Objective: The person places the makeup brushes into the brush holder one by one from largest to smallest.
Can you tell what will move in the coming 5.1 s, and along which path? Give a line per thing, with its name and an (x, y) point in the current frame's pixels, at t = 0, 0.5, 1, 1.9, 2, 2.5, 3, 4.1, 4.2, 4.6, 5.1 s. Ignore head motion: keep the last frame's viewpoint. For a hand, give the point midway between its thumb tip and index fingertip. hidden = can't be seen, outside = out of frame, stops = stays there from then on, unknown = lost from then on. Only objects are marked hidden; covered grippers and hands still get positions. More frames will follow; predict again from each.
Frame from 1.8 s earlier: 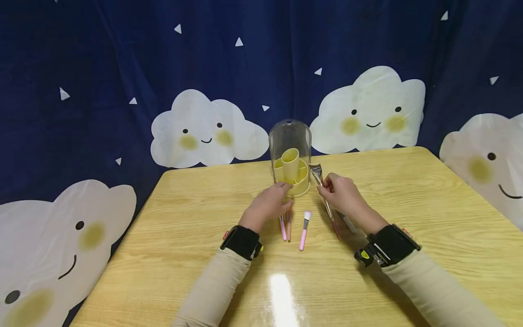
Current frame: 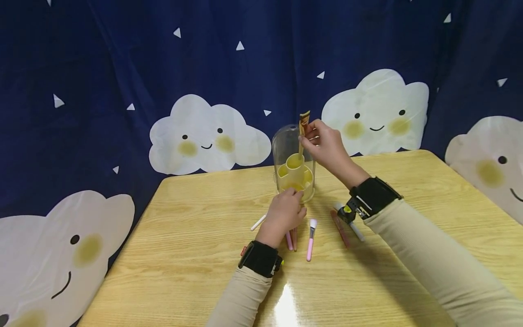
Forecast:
large flat metallic makeup brush: (302, 135) (294, 146) (292, 149) (290, 154) (290, 154) (285, 157) (285, 159) (295, 152) stops
right hand: (305, 137) (301, 149) (300, 153) (299, 158) (299, 159) (298, 166) (297, 167) (305, 170) (310, 174) (315, 191) (314, 197)

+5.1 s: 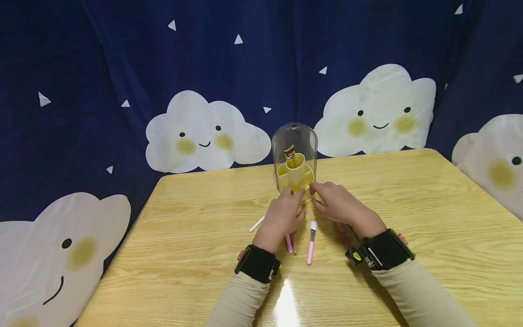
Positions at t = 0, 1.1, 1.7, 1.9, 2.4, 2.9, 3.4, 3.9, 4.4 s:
left hand: (306, 200) (306, 199) (306, 199) (308, 198) (303, 199) (295, 196) (303, 196) stops

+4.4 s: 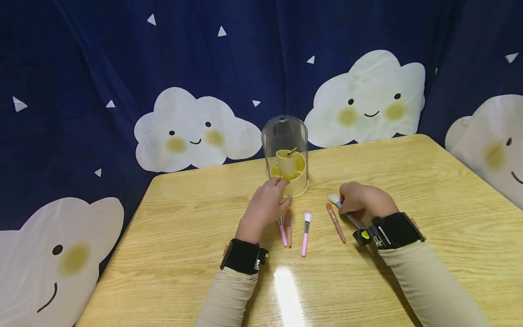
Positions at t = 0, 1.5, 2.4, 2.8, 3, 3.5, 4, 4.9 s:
blue makeup brush with white bristles: (346, 212) (316, 151) (298, 150) (295, 150) (293, 154) (293, 157) (291, 159) (287, 161)
right hand: (345, 210) (319, 150) (307, 148) (305, 151) (304, 154) (304, 158) (304, 162) (302, 165)

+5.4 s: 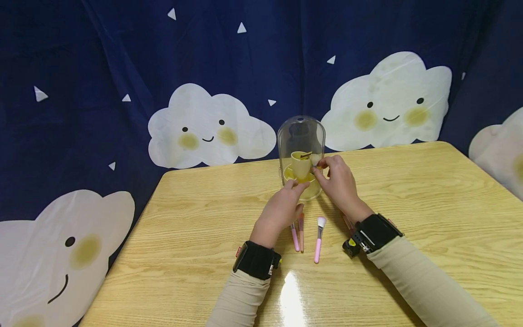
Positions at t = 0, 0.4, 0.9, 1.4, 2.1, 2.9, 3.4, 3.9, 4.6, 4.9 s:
blue makeup brush with white bristles: (315, 164) (315, 163) (290, 153) stops
right hand: (319, 169) (319, 170) (320, 171) (317, 189) (324, 187) (325, 186) (323, 197) (324, 194) stops

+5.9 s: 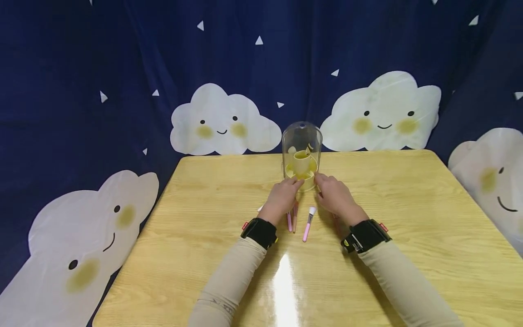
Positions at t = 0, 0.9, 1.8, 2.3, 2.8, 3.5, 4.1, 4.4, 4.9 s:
pink makeup brush with white bristles: (308, 224) (308, 224) (310, 226) (312, 225) (319, 208) (326, 173) (318, 154) (315, 156) (315, 160)
right hand: (318, 187) (322, 188) (313, 221) (317, 222) (319, 204) (329, 172) (321, 154) (319, 156) (318, 161)

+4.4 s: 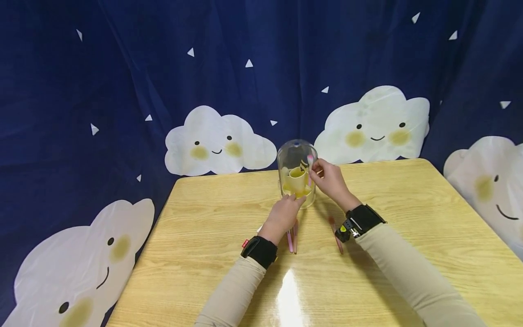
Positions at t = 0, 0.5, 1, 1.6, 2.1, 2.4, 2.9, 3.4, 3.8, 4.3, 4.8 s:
pink makeup brush with white bristles: (310, 172) (311, 175) (310, 176) (310, 177) (309, 178) (308, 182) stops
pair of small pink and brown makeup brushes: (293, 240) (293, 240) (293, 240) (293, 240) (293, 240) (293, 240) (293, 240) (293, 240) (293, 238) (302, 231) (314, 226)
right hand: (314, 172) (313, 176) (314, 179) (314, 182) (314, 183) (314, 184) (315, 188) (300, 227) (295, 233) (305, 235) (318, 230)

